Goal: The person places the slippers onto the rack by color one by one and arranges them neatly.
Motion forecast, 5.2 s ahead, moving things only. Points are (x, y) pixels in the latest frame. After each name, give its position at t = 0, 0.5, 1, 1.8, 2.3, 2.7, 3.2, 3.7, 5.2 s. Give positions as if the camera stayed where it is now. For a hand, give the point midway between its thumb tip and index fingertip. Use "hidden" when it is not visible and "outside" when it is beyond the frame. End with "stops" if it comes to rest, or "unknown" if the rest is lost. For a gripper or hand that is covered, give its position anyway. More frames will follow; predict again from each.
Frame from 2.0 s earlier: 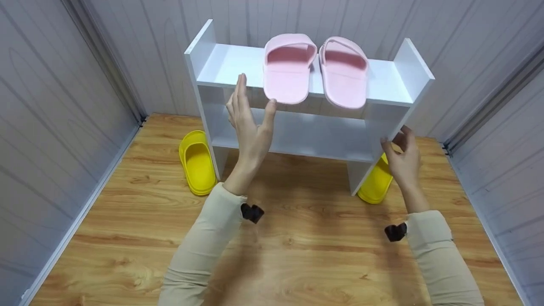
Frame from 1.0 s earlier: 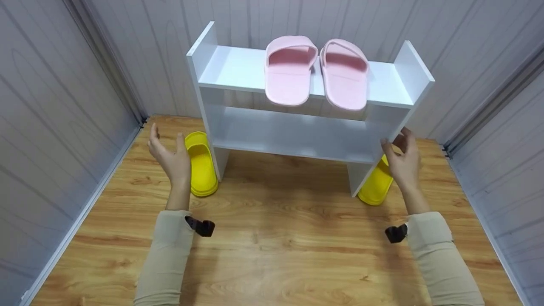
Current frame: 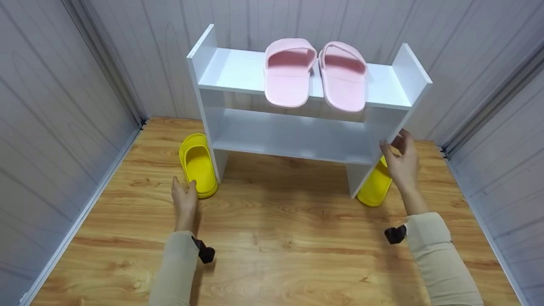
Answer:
yellow slipper: (198, 166) (197, 164) (197, 163) (197, 161) (190, 161) (182, 158) (171, 150) (161, 148) (165, 165)
left hand: (180, 177) (196, 184) (198, 185) (198, 181) (189, 178) (176, 170) (158, 160) (142, 157) (128, 152)

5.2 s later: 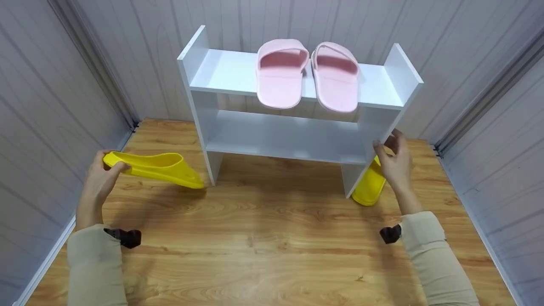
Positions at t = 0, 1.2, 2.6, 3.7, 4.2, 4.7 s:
yellow slipper: (156, 168) (187, 172) (239, 150) (249, 148) (252, 146) (258, 142)
left hand: (120, 155) (143, 161) (197, 156) (226, 166) (236, 168) (245, 163)

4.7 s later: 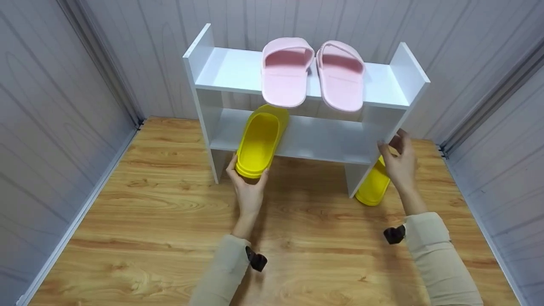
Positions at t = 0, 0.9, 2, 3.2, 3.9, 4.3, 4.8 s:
left hand: (249, 161) (256, 154) (195, 119) (204, 111) (205, 113) (207, 114) (206, 118)
right hand: (383, 133) (383, 133) (383, 133) (383, 134) (401, 140) (402, 160) (391, 176)

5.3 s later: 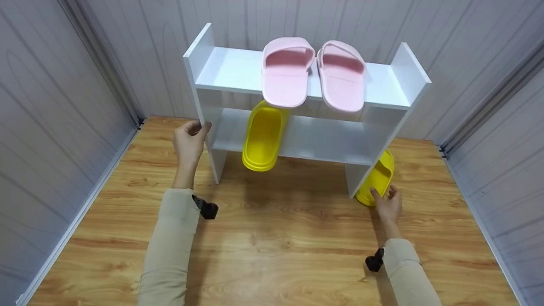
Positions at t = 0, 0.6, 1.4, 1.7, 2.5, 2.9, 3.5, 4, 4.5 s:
yellow slipper: (377, 177) (378, 176) (380, 175) (381, 175) (383, 177) (384, 178) (389, 183) (397, 182) (401, 190)
right hand: (380, 185) (374, 184) (375, 189) (374, 187) (381, 188) (385, 190) (394, 196) (409, 195) (419, 204)

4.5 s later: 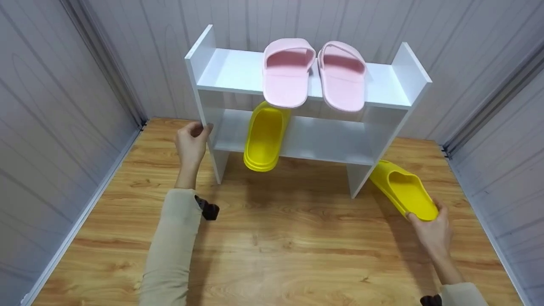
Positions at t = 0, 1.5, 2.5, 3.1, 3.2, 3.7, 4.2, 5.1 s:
yellow slipper: (403, 190) (403, 213) (378, 199) (363, 171) (361, 169) (354, 161) (348, 153) (342, 145)
right hand: (421, 204) (433, 215) (419, 211) (393, 193) (389, 191) (371, 186) (361, 177) (349, 165)

